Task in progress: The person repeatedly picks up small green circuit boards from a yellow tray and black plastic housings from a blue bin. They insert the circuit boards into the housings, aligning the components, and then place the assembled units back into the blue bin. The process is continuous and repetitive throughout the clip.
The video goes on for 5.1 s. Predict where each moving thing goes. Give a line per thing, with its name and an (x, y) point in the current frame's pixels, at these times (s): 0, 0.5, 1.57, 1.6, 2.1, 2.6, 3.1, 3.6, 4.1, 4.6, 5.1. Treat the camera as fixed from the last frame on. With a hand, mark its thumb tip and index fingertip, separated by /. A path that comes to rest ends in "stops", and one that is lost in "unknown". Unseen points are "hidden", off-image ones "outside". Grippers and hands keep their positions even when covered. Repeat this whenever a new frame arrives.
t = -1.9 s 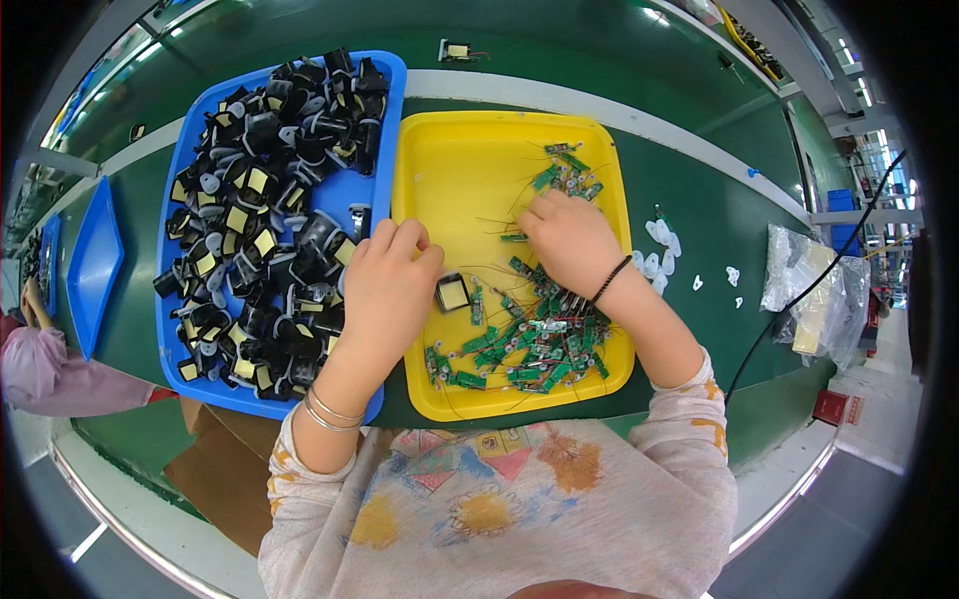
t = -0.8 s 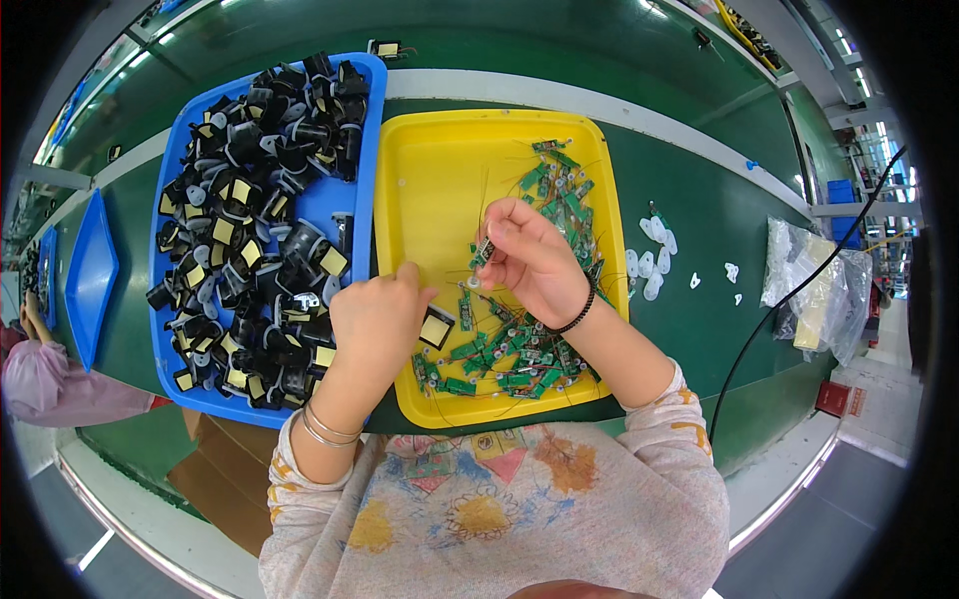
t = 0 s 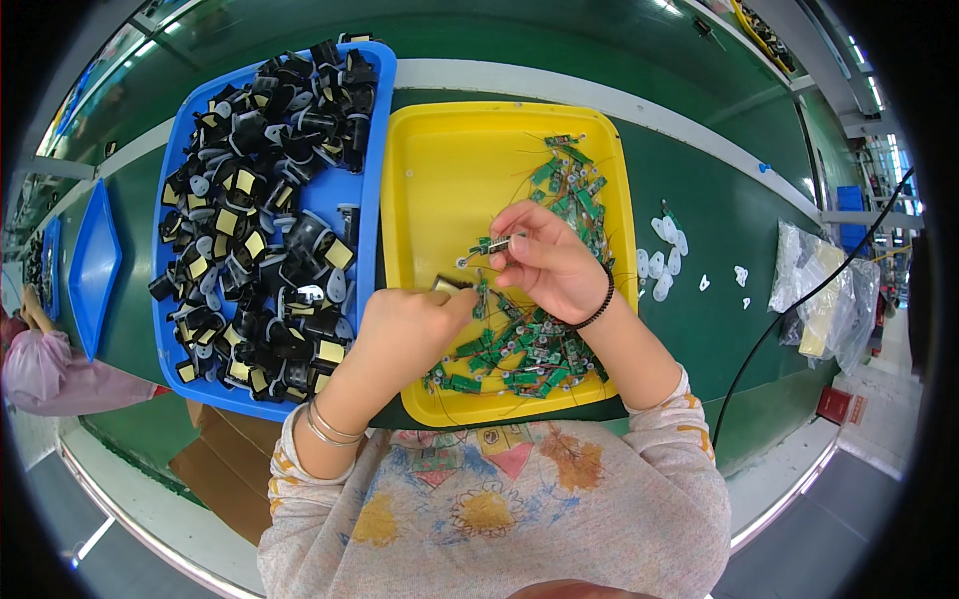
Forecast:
black plastic housing with grey cap: (448, 286) (462, 258) (483, 260) (483, 258) (472, 254) (464, 249) (465, 247) (463, 260) (467, 257) (456, 280) (448, 285)
green circuit board with wires: (496, 246) (503, 251) (519, 268) (520, 267) (496, 274) (500, 278) (498, 279) (488, 292) (495, 276) (483, 289) (472, 301)
left hand: (466, 324)/(462, 303) (461, 285)/(451, 257) (480, 299)/(478, 256) (482, 303)/(478, 257) (472, 294)/(466, 247) (467, 288)/(456, 248) (463, 282)/(456, 248) (455, 288)/(456, 261) (471, 295)/(459, 262) (477, 308)/(443, 290) (471, 313)/(434, 301)
right hand: (520, 237)/(501, 221) (518, 250)/(501, 223) (502, 281)/(503, 259) (502, 282)/(504, 260) (500, 279)/(506, 267) (497, 281)/(504, 268) (494, 282)/(499, 271) (483, 298)/(487, 284) (490, 283)/(495, 268) unknown

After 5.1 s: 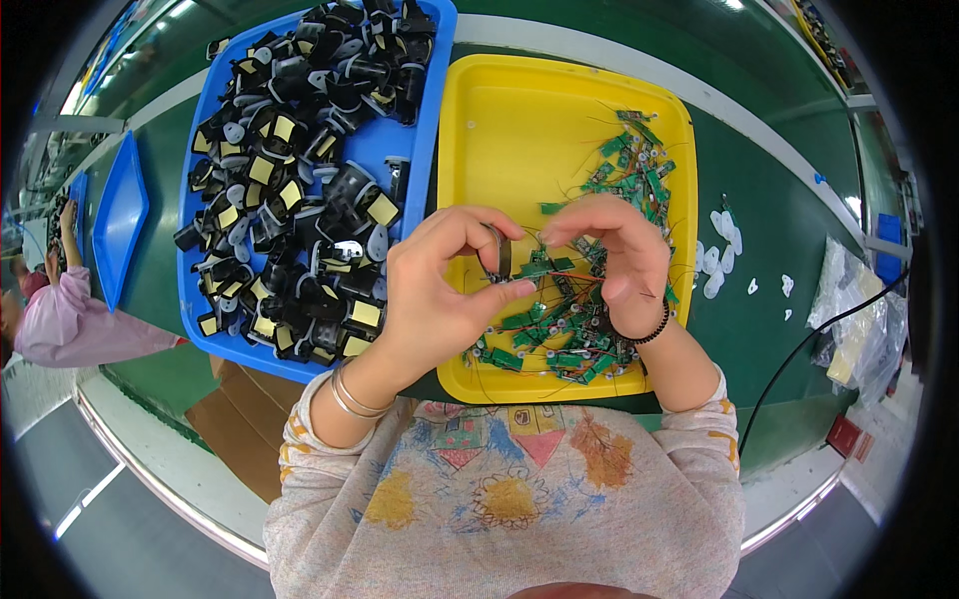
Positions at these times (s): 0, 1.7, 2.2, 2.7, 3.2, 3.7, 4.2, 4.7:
black plastic housing with grey cap: (502, 255) (520, 233) (525, 234) (514, 237) (516, 245) (496, 251) (523, 31) (527, 6)
green circuit board with wires: (526, 274) (548, 254) (542, 251) (523, 257) (533, 276) (517, 275) (538, 111) (544, 16)
left hand: (524, 287)/(486, 270) (529, 257)/(512, 200) (529, 262)/(518, 201) (510, 264)/(518, 204) (514, 280)/(518, 198) (540, 292)/(534, 208) (423, 170)/(399, 131) (415, 188)/(406, 182)
right hand: (565, 293)/(564, 233) (552, 255)/(557, 241) (546, 259)/(548, 253) (532, 274)/(543, 261) (542, 285)/(544, 275) (532, 286)/(532, 268) (549, 54)/(547, 47) (610, 97)/(600, 75)

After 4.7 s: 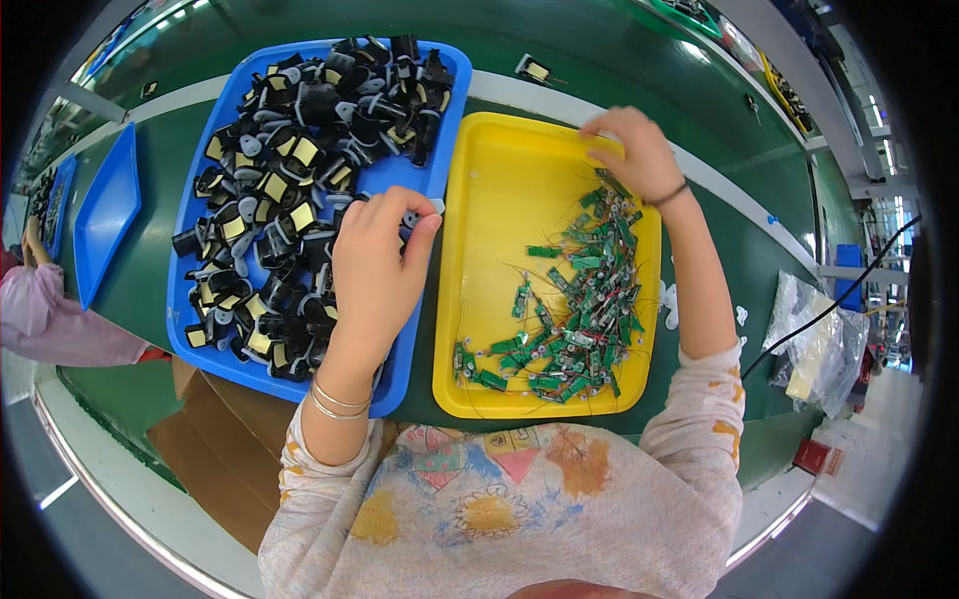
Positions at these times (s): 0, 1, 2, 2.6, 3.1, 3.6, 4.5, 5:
black plastic housing with grey cap: (420, 214) (522, 268) (519, 240) (520, 240) (522, 251) (516, 259) stops
green circuit board with wires: hidden (546, 263) (551, 268) (542, 274) (541, 287) (530, 285) (534, 281) (542, 279)
left hand: (428, 222)/(423, 216) (516, 293)/(519, 266) (515, 288)/(505, 258) (515, 285)/(506, 259) (511, 296)/(504, 272) (520, 307)/(495, 281) (505, 290)/(496, 259) (510, 283)/(505, 237)
right hand: (592, 155)/(586, 136) (543, 280)/(537, 247) (539, 282)/(557, 267) (534, 284)/(548, 274) (530, 300)/(546, 291) (527, 292)/(536, 282) (533, 290)/(533, 275) (545, 280)/(544, 263)

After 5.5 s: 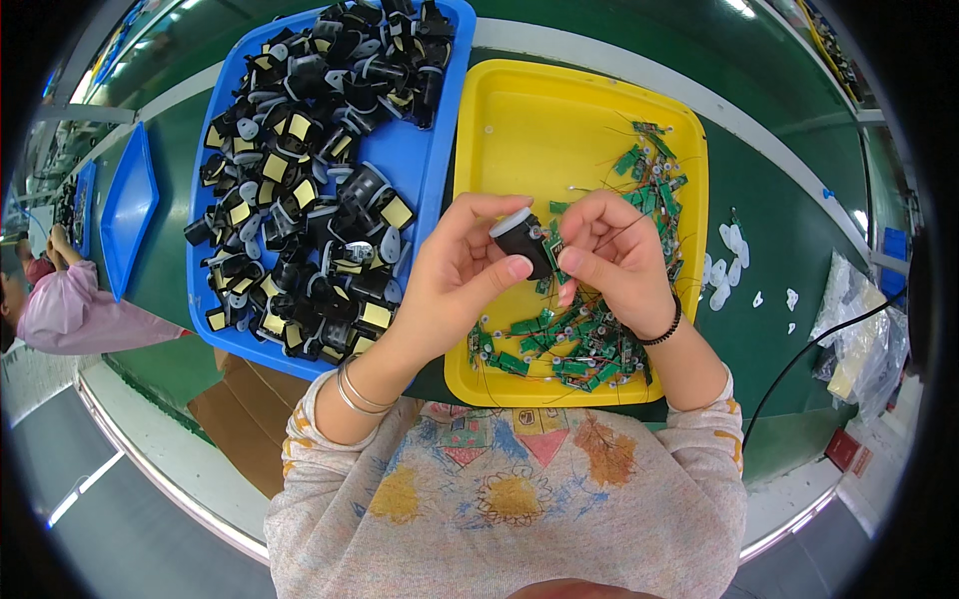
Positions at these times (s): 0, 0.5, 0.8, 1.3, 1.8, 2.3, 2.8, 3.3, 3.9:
black plastic housing with grey cap: (523, 243) (525, 244) (520, 237) (509, 250) (497, 258) (483, 223) (592, 28) (562, 21) (562, 21)
green circuit board with wires: (551, 256) (542, 264) (527, 258) (522, 266) (521, 277) (532, 246) (568, 111) (585, 31) (585, 31)
black plastic housing with grey cap: hidden hidden hidden hidden hidden hidden hidden (391, 149) (530, 211)
left hand: (527, 266)/(523, 204) (525, 270)/(531, 205) (512, 265)/(530, 208) (503, 269)/(532, 223) (536, 289)/(546, 216) (527, 256)/(505, 168) (399, 176)/(369, 155) (407, 178)/(385, 141) (525, 248)/(530, 210)
right hand: (559, 257)/(562, 236) (545, 270)/(547, 263) (535, 269)/(548, 258) (532, 275)/(546, 267) (538, 285)/(541, 271) (554, 251)/(554, 233) (612, 45)/(608, 29) (606, 192)/(606, 180) (559, 240)/(551, 219)

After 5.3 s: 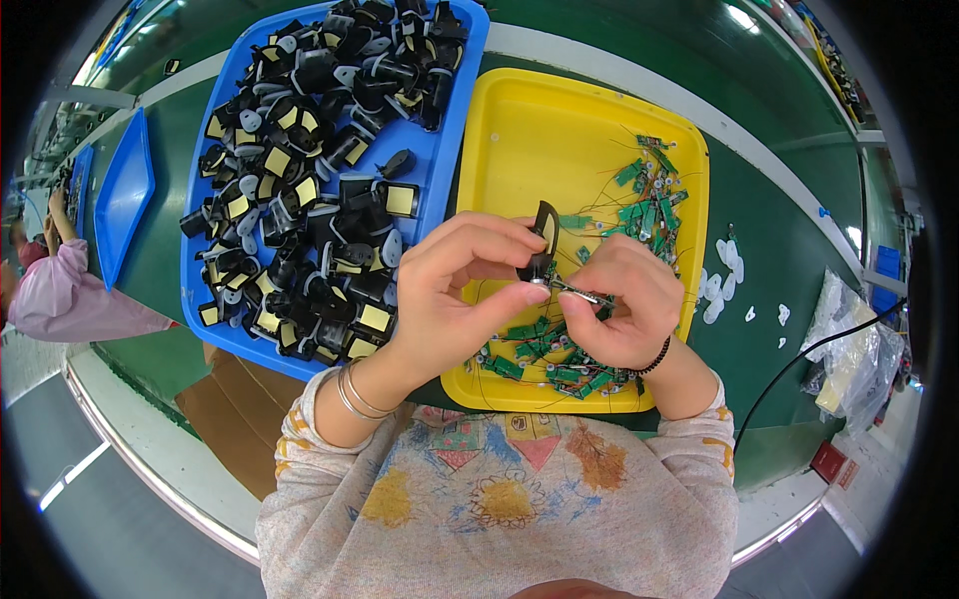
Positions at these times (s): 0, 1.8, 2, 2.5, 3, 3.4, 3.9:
black plastic housing with grey cap: (542, 244) (515, 257) (517, 249) (524, 249) (532, 252) (536, 249) (528, 248)
green circuit board with wires: (581, 295) (537, 283) (546, 271) (559, 262) (558, 263) (552, 268) (538, 274)
left hand: (538, 289)/(527, 259) (532, 294)/(503, 268) (522, 270)/(509, 225) (521, 267)/(515, 205) (528, 271)/(521, 212) (527, 275)/(524, 218) (518, 273)/(526, 222)
right hand: (561, 289)/(575, 285) (549, 281)/(546, 271) (555, 274)/(557, 255) (565, 271)/(569, 251) (562, 273)/(567, 252) (555, 276)/(553, 262) (544, 286)/(548, 271)

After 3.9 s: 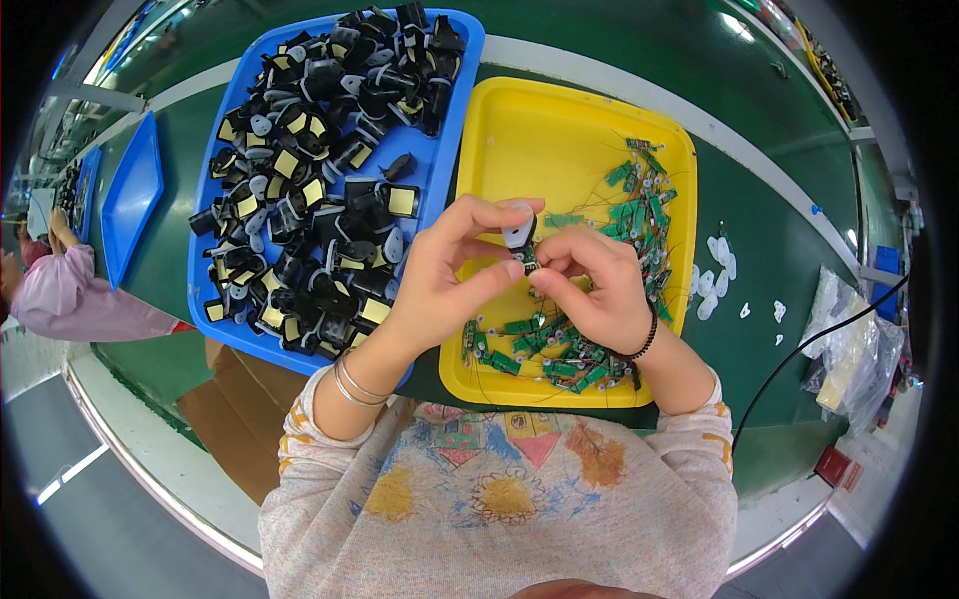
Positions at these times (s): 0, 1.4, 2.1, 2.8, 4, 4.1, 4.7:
black plastic housing with grey cap: (520, 235) (558, 28) (558, 28) (558, 28) hidden hidden hidden
green circuit board with wires: (530, 261) (579, 40) (579, 40) hidden hidden hidden hidden
black plastic housing with grey cap: (399, 166) (412, 178) (536, 238) (518, 222) (521, 230) (521, 230) (516, 217)
green circuit board with wires: hidden (570, 234) (581, 227) (579, 237) (539, 254) (539, 254) (539, 266)
left hand: (513, 266)/(520, 217) (419, 189)/(407, 176) (524, 269)/(524, 234) (521, 273)/(505, 239) (511, 267)/(507, 239) (510, 266)/(507, 240) (509, 260)/(499, 235)
right hand: (538, 278)/(542, 264) (583, 236)/(582, 217) (571, 250)/(564, 221) (546, 253)/(558, 230) (572, 275)/(557, 260) (570, 276)/(554, 262) (538, 275)/(547, 262)

